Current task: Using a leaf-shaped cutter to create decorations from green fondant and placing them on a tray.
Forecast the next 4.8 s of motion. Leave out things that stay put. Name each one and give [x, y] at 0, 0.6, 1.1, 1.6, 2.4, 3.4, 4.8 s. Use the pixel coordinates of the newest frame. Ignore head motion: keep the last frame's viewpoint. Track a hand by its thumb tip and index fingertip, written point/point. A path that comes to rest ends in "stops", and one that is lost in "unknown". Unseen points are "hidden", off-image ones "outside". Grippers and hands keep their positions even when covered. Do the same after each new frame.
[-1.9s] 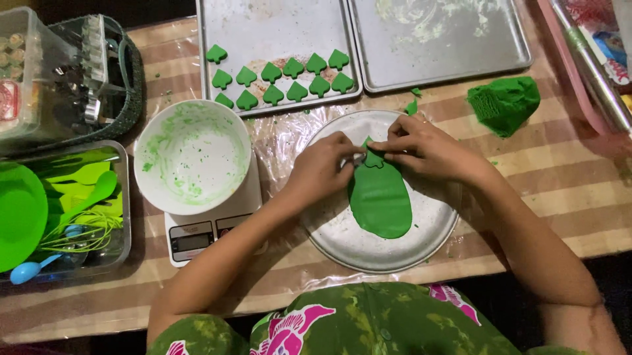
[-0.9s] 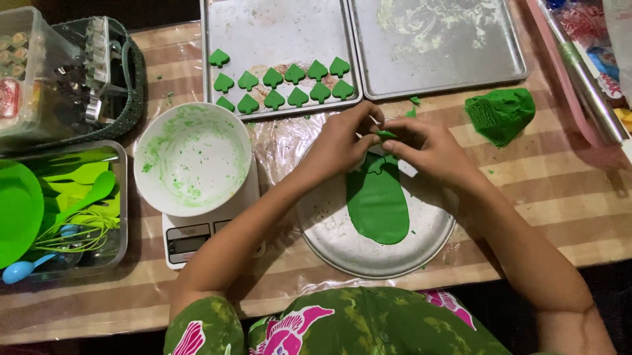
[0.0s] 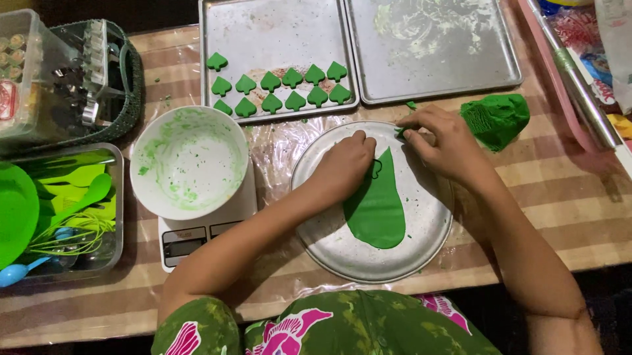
small metal leaf-shaped cutter: [375, 168] [377, 164] [377, 150] [381, 155] [388, 163] [401, 157] [406, 164]
green fondant leaf: hidden [377, 163] [377, 150] [375, 156] [370, 165] [246, 60] [246, 60]
left hand: [362, 157]/[364, 154] [367, 159]/[371, 147] [384, 170]/[380, 123] [387, 165]/[395, 141] [368, 159]/[369, 147] [239, 52]/[248, 53] [307, 92]/[324, 76]
right hand: [406, 134]/[398, 124] [394, 144]/[386, 137] [387, 147]/[379, 135] [381, 157]/[376, 145] [380, 164]/[371, 153] [390, 153]/[375, 154] [413, 159]/[405, 155]

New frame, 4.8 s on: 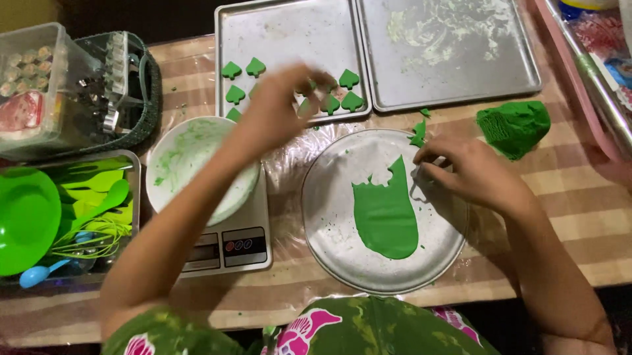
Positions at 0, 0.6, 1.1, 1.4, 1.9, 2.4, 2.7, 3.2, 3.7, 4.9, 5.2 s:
small metal leaf-shaped cutter: [417, 174] [399, 183] [398, 182] [401, 189] [397, 192] [397, 197] stops
left hand: [316, 102]/[333, 86] [356, 210]/[362, 198] [362, 214]/[366, 201] [366, 210]/[369, 197] [383, 206]/[382, 193] [380, 204]/[382, 191] [382, 201]/[383, 191] [382, 197]/[383, 189] stops
right hand: [424, 169]/[416, 164] [404, 178]/[401, 165] [407, 185]/[404, 168] [421, 196]/[411, 181] [414, 198]/[408, 180] [410, 202]/[404, 185] [409, 203]/[403, 187] [407, 203]/[403, 187] [413, 205]/[407, 188] [408, 203]/[410, 194] [404, 204]/[410, 194]

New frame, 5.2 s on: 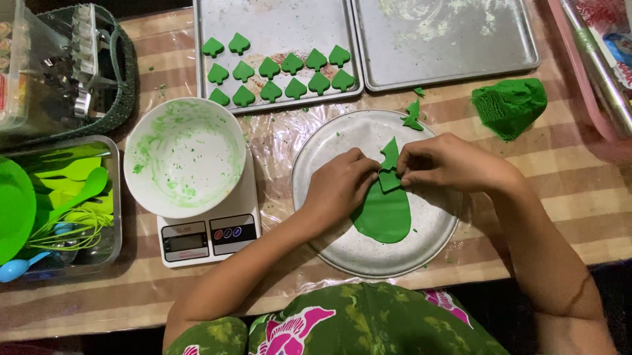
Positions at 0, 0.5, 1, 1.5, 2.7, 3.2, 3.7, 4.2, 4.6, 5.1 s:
jagged triangular green fondant scrap: [390, 151] [390, 151] [390, 151] [390, 151] [389, 155] [392, 157] [468, 150] stops
left hand: [376, 175]/[376, 170] [376, 176]/[378, 171] [378, 189]/[380, 169] [381, 194]/[380, 172] [382, 189]/[382, 173] [374, 177]/[374, 169] [372, 185]/[371, 180] [374, 198]/[371, 189] [376, 197]/[371, 188] [375, 186]/[370, 181]
right hand: [399, 185]/[405, 175] [400, 189]/[405, 176] [402, 187]/[400, 165] [399, 188]/[393, 170] [405, 152]/[388, 134] [395, 160]/[392, 147] [397, 169]/[396, 167] [392, 172]/[396, 167] [390, 171]/[396, 166] [397, 165]/[393, 160]

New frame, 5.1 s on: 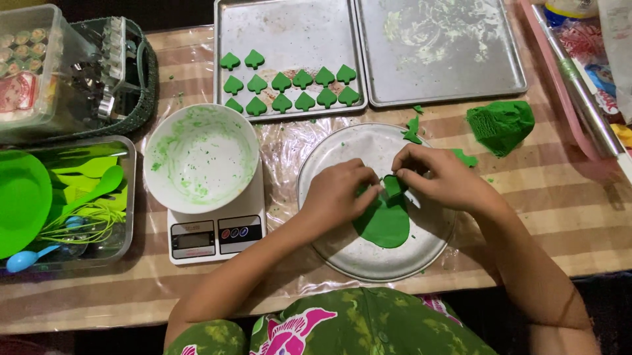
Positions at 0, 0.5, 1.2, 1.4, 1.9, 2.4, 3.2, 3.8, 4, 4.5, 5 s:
small metal leaf-shaped cutter: [392, 186] [379, 180] [370, 174] [370, 174] [366, 178] [375, 174] [380, 177] [379, 184] [379, 185] [378, 185] [381, 176]
green fondant leaf: [392, 186] [378, 178] [369, 175] [368, 175] [368, 170] [362, 152] [284, 58] [281, 56] [283, 55] [281, 57] [281, 60]
left hand: [377, 191]/[374, 186] [377, 184]/[380, 163] [373, 175]/[373, 163] [372, 176]/[372, 162] [364, 178]/[375, 159] [360, 156]/[364, 133] [275, 52]/[291, 56] [266, 44]/[287, 52] [265, 46]/[287, 51] [270, 45]/[288, 55] [272, 41]/[288, 34]
right hand: [399, 173]/[394, 168] [390, 176]/[384, 164] [382, 177]/[381, 172] [381, 177]/[383, 175] [377, 184]/[379, 184] [389, 173]/[385, 169] [398, 177]/[395, 172] [395, 182]/[391, 178] [394, 183]/[390, 178] [394, 182]/[390, 179] [396, 176]/[394, 175]

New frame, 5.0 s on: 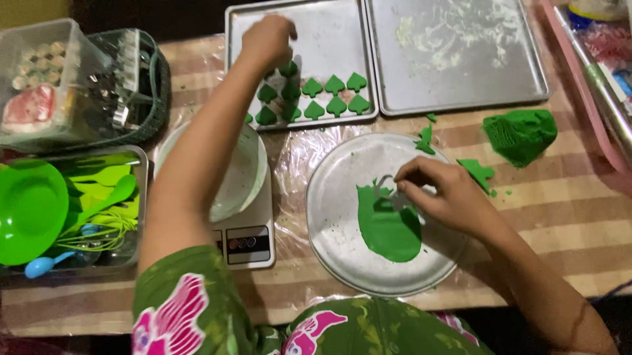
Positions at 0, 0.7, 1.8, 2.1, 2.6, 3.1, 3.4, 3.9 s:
small metal leaf-shaped cutter: [386, 185] [369, 196] stops
left hand: [278, 47]/[295, 40] [352, 226]/[361, 216] [358, 211]/[358, 196] [355, 206]/[359, 200] [358, 208]/[357, 210] [359, 210]/[352, 213] [357, 212]/[354, 211] [354, 199]/[355, 188]
right hand: [401, 186]/[400, 185] [381, 194]/[377, 187] [381, 193]/[377, 188] [381, 198]/[373, 183] [374, 204]/[368, 186] [373, 204]/[368, 186] [373, 205]/[368, 188] [386, 194]/[375, 179]

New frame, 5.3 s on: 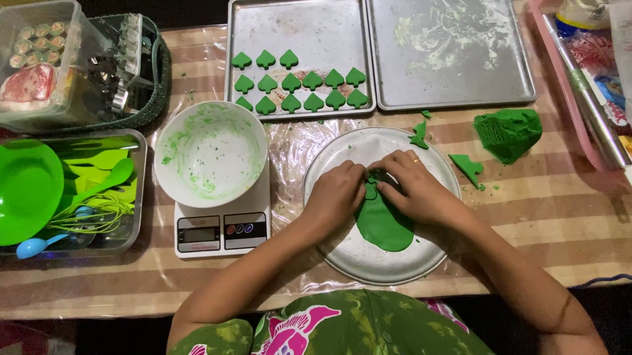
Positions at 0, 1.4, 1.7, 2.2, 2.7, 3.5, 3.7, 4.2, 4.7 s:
small metal leaf-shaped cutter: [370, 189] [363, 191] [362, 191] [392, 184] [399, 180] [383, 188] stops
green fondant leaf: [369, 189] [369, 189] [369, 189] [373, 190] [376, 186] [349, 169] [314, 80] [317, 62] [317, 56]
left hand: [362, 182]/[363, 180] [351, 173]/[358, 168] [354, 174]/[361, 169] [363, 189]/[370, 180] [366, 191]/[368, 182] [350, 177]/[354, 153] [313, 78]/[328, 65] [303, 49]/[323, 66] [308, 53]/[322, 46]
right hand: [379, 186]/[371, 170] [366, 190]/[362, 178] [365, 191]/[361, 180] [393, 176]/[380, 172] [407, 172]/[376, 165] [382, 189]/[378, 177] [383, 187]/[380, 182] stops

